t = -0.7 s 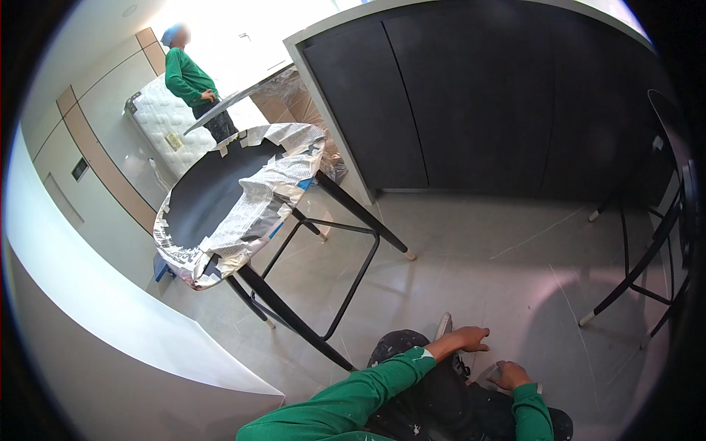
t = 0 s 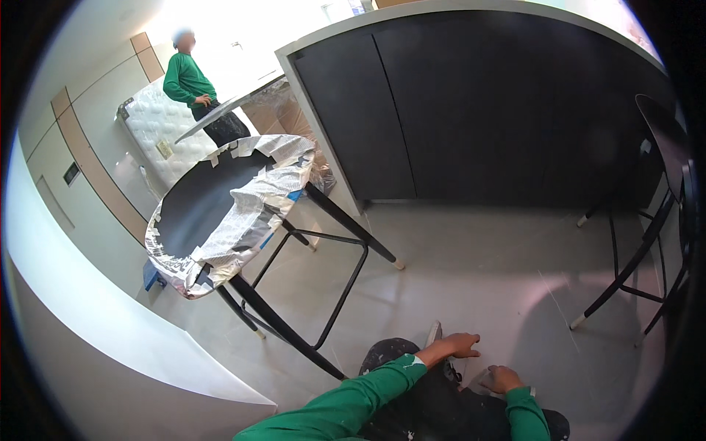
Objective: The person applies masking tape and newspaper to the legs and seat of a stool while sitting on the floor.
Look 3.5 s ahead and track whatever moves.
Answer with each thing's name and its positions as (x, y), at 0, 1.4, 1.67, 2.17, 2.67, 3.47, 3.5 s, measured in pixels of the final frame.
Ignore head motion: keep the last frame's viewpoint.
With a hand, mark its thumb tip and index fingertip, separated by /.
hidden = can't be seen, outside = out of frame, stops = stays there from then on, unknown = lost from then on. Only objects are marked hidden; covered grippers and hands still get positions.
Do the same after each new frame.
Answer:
bare black bar stool: (671, 176) (664, 187) (662, 176) (679, 204) (679, 238) (675, 230) (674, 227)
left hand: (477, 355)/(475, 340) (484, 353)/(481, 338) (487, 351)/(484, 336) (496, 341)/(494, 327) unknown
right hand: (479, 384)/(490, 371) (657, 149)/(661, 159) (667, 166)/(670, 171) unknown

